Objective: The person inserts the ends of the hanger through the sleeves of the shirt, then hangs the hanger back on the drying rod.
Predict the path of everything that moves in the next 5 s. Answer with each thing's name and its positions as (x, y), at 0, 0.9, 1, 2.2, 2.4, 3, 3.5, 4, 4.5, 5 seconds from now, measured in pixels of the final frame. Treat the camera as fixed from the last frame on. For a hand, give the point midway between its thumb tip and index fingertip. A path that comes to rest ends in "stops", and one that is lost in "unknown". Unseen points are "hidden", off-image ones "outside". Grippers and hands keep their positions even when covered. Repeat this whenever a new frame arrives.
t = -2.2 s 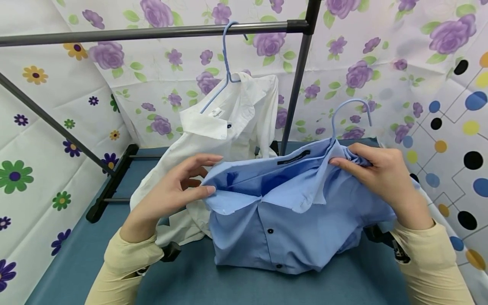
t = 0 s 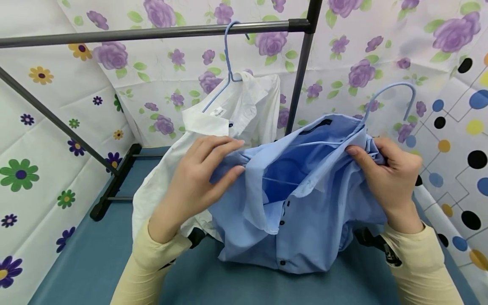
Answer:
light blue shirt: (301, 203) (299, 207) (299, 207) (282, 215) (280, 214) (283, 212) (285, 210) (283, 201) (275, 195) (284, 192)
blue clothes hanger: (362, 125) (336, 138) (333, 139) (298, 141) (290, 155) (272, 141) (266, 139) (281, 120) (285, 135) (314, 106)
left hand: (240, 159) (242, 174) (244, 175) (242, 177) (241, 173) (227, 167) (223, 164) (208, 154) (183, 124) (205, 132)
right hand: (351, 151) (330, 162) (326, 163) (303, 169) (312, 166) (337, 161) (352, 170) (371, 165) (372, 169) (390, 163)

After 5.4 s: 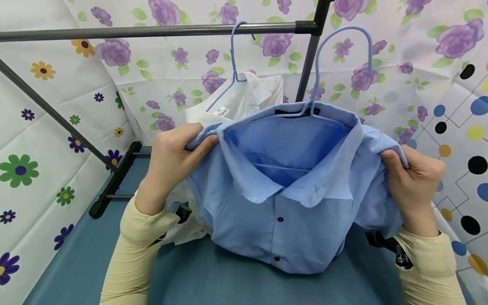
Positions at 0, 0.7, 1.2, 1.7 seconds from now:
blue clothes hanger: (311, 103) (291, 123) (286, 115) (288, 110)
left hand: (204, 146) (194, 157) (194, 153) (201, 143)
right hand: (384, 163) (403, 144) (372, 143) (364, 162)

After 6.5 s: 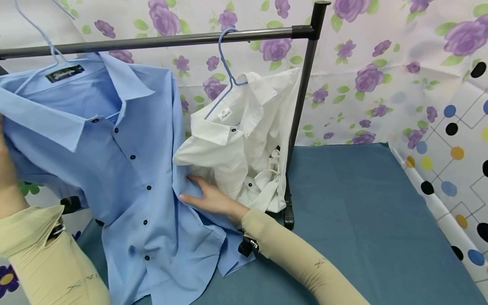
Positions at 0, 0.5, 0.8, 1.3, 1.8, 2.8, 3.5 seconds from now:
light blue shirt: (126, 169) (131, 163) (141, 163) (155, 171) (173, 176) (192, 173) (198, 178)
blue clothes hanger: hidden (84, 46) (104, 50) (153, 67) (184, 79) (188, 80) (193, 82)
white shirt: (240, 146) (240, 146) (240, 146) (240, 146) (246, 145) (271, 142) (269, 143)
blue clothes hanger: (231, 79) (231, 79) (231, 79) (231, 79) (234, 77) (270, 75) (268, 76)
right hand: (185, 182) (167, 180) (170, 178) (181, 177) (194, 177) (232, 167) (222, 173)

